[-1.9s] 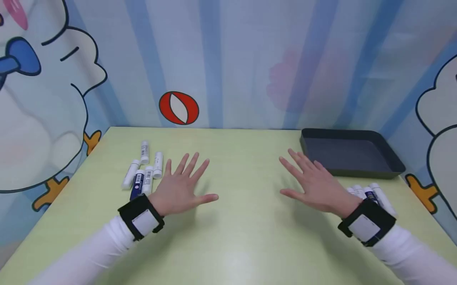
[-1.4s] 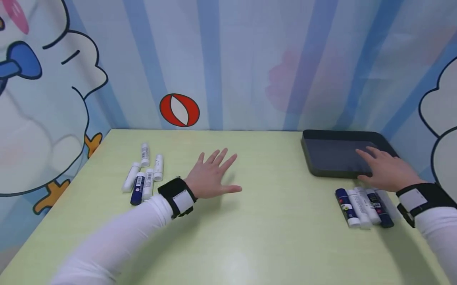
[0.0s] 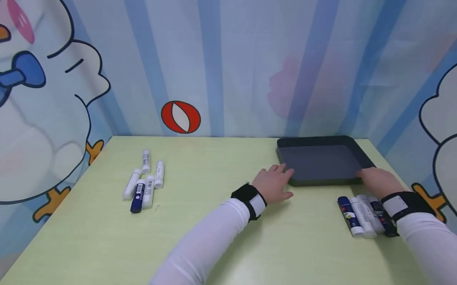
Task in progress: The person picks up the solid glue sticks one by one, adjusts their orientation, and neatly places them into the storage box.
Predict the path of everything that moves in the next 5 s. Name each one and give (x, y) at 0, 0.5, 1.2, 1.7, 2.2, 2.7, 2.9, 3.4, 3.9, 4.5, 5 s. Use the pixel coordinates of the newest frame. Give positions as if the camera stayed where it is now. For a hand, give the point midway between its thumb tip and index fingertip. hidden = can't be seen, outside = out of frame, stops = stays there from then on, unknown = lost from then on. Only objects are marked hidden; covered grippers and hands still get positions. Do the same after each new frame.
dark gray storage tray: (323, 161) (297, 161) (263, 167) (253, 178) (251, 187) stops
left hand: (287, 179) (270, 181) (232, 188) (219, 200) (213, 211) (213, 213) (216, 211) (202, 178) (204, 185) stops
right hand: (349, 179) (324, 176) (289, 184) (280, 197) (279, 210) (278, 211) (276, 212) (294, 199) (319, 185) (339, 190) (338, 204)

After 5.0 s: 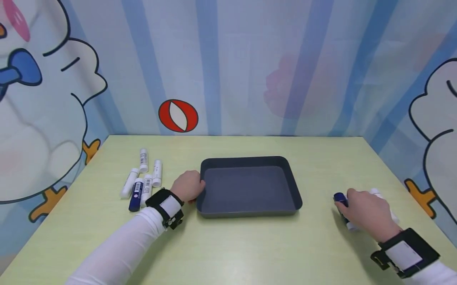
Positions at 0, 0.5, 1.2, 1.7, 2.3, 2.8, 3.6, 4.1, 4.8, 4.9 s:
navy glue stick with white base: (346, 211) (339, 211) (332, 209) (308, 181) (270, 174) (240, 180) (214, 188) (210, 190) (206, 190) (206, 190)
right hand: (335, 202) (328, 204) (322, 203) (299, 175) (265, 166) (238, 176) (214, 182) (212, 182) (219, 171) (221, 166)

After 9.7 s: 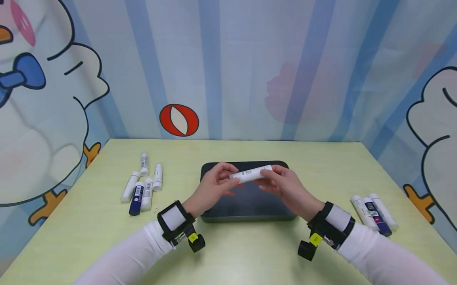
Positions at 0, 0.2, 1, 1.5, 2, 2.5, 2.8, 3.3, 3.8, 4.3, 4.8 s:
white glue stick: (251, 174) (250, 176) (248, 195) (249, 184) (249, 178) (230, 185) (226, 187) (223, 192) (216, 193) stops
left hand: (237, 173) (236, 174) (236, 184) (220, 164) (203, 186) stops
right hand: (258, 167) (257, 170) (247, 194) (248, 184) (247, 178) (231, 186) (226, 184) (223, 189) (218, 190) (217, 191) (229, 175)

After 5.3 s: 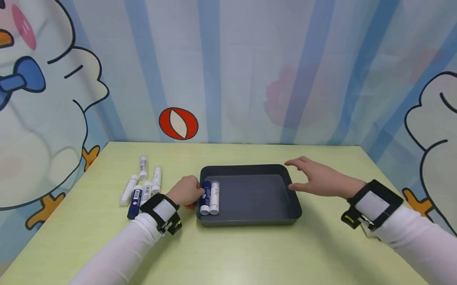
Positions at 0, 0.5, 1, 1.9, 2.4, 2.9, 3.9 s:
white glue stick: (364, 218) (364, 218) (364, 218) (354, 216) (344, 200) (313, 181) (263, 171)
left hand: (202, 191) (202, 191) (202, 191) (201, 191) (202, 191) (202, 190) (233, 169)
right hand: (281, 172) (330, 190) (351, 209) (341, 208) (329, 195) (302, 174) (260, 165)

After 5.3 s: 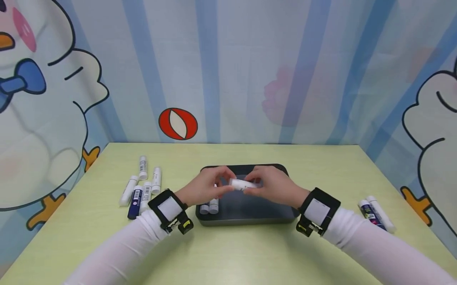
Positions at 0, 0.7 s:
white glue stick: (247, 185) (250, 171)
left hand: (233, 182) (208, 165)
right hand: (242, 186) (243, 170)

